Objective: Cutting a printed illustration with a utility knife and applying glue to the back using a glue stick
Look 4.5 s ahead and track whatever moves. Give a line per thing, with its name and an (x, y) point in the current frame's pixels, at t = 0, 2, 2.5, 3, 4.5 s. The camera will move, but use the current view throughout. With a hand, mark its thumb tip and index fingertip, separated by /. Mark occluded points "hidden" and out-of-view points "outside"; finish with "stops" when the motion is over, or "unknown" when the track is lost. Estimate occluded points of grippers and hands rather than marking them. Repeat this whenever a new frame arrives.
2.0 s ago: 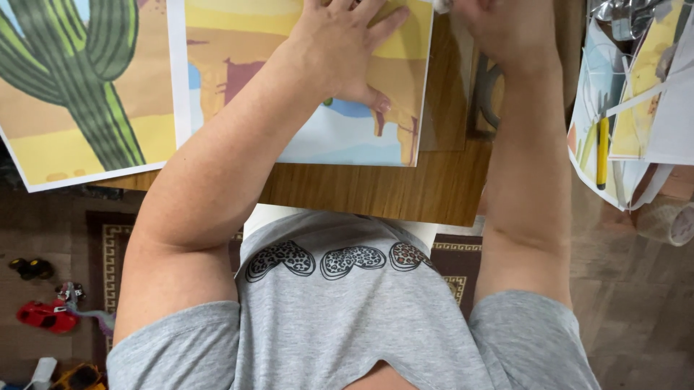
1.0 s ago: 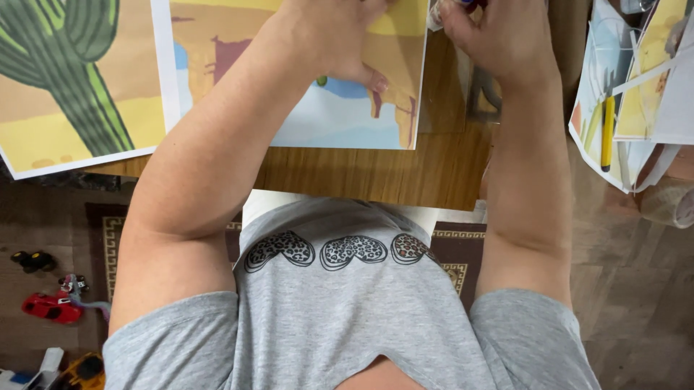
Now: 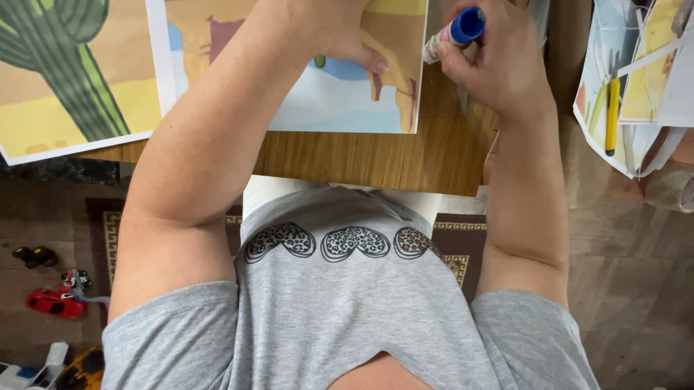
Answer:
white glue stick with blue base: (452, 36) (494, 42) (487, 43) (475, 53) (675, 13)
desert print with pink dinosaur: (301, 46) hidden hidden (276, 23) (287, 24)
right hand: (441, 41)/(454, 26) (522, 40)/(509, 36) (514, 40)/(503, 36) (479, 53)/(489, 34) outside

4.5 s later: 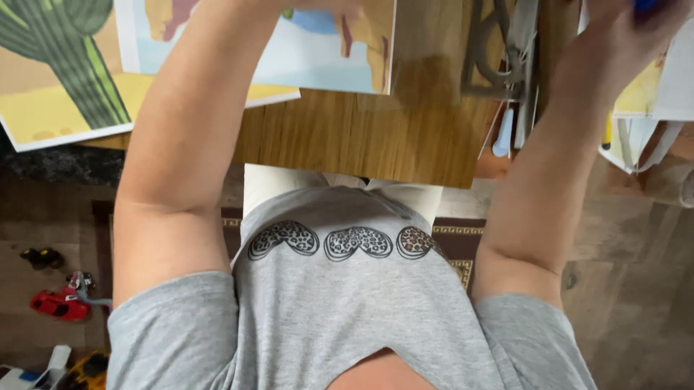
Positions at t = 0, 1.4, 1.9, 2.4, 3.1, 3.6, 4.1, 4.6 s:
desert print with pink dinosaur: (276, 24) outside outside (630, 47) (477, 77) (423, 69) (425, 79) (421, 83)
desert print with large cactus: (103, 36) (103, 36) (103, 36) (127, 58) (151, 96) (165, 86) (161, 114) (161, 119)
right hand: outside (470, 72)/outside (472, 52)/(469, 45) (626, 109)/(619, 104) (544, 120)/(542, 116) (497, 94)/(494, 92) (502, 92)/(500, 86) (504, 96)/(503, 85)

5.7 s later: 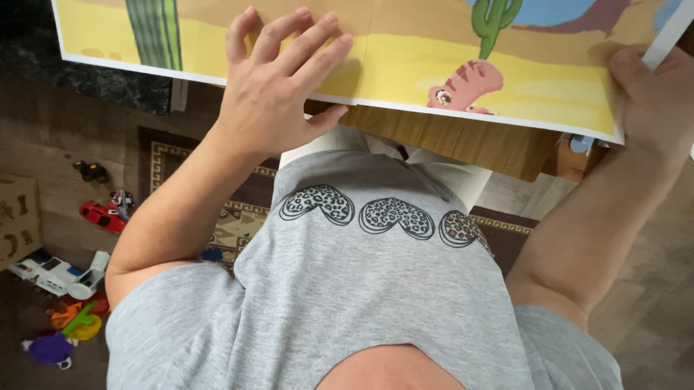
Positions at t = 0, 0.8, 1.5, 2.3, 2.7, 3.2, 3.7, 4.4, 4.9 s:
desert print with pink dinosaur: (507, 38) (507, 43) (506, 47) stops
left hand: (345, 101)/(347, 40) (353, 106)/(355, 77) (346, 95)/(352, 81) stops
right hand: (617, 60)/(613, 55) (614, 59)/(616, 45) (610, 62)/(620, 44) (607, 66)/(617, 29) (604, 65)/(618, 26) (603, 66)/(614, 29) (603, 67)/(615, 30) (606, 63)/(609, 59) (604, 63)/(605, 62)

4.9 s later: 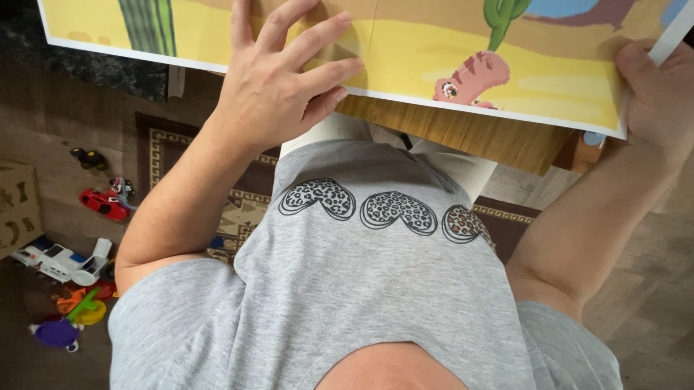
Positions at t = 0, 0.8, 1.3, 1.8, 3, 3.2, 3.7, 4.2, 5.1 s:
desert print with pink dinosaur: (513, 35) (512, 28) (511, 30) (511, 28) (510, 1) stops
left hand: (345, 78)/(354, 68) (348, 79)/(355, 66) (346, 77)/(356, 65) (365, 100)/(350, 66) (363, 122)/(351, 60) (361, 121)/(352, 61) (362, 120)/(353, 61) (362, 120)/(354, 60) (364, 134)/(369, 59)
right hand: (620, 49)/(622, 47) (620, 53)/(624, 54) (617, 53)/(621, 44) (641, 39)/(631, 22) (451, 89)/outside stops

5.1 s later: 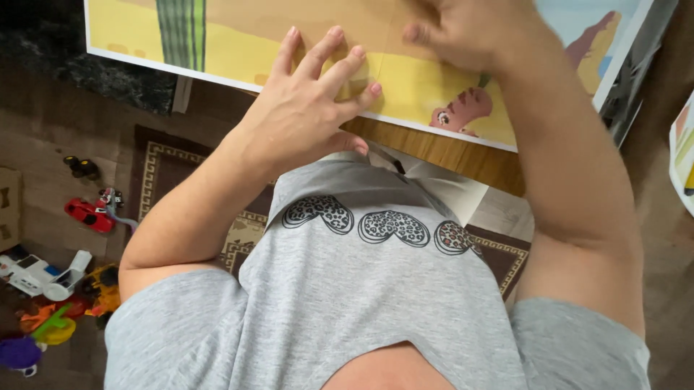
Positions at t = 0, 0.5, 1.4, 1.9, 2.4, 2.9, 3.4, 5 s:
left hand: (369, 155)/(376, 92) (366, 147)/(380, 85) (347, 134)/(352, 28) (341, 142)/(356, 74) (336, 150)/(359, 103) (339, 147)/(362, 99) (339, 149)/(363, 99) (350, 157)/(379, 94)

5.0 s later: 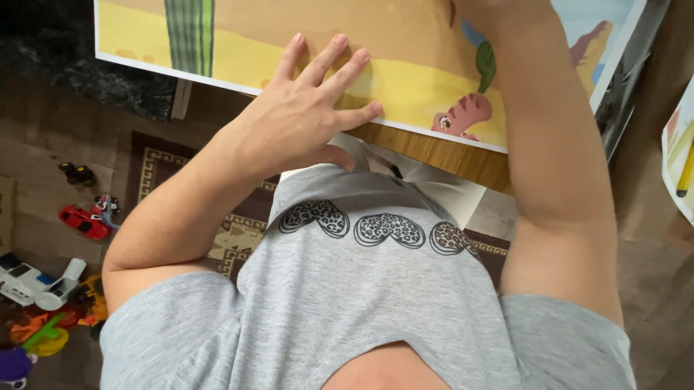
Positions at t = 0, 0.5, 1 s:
desert print with large cactus: (244, 27) (244, 27) outside
left hand: (352, 170)/(380, 108) (323, 149)/(341, 32) outside

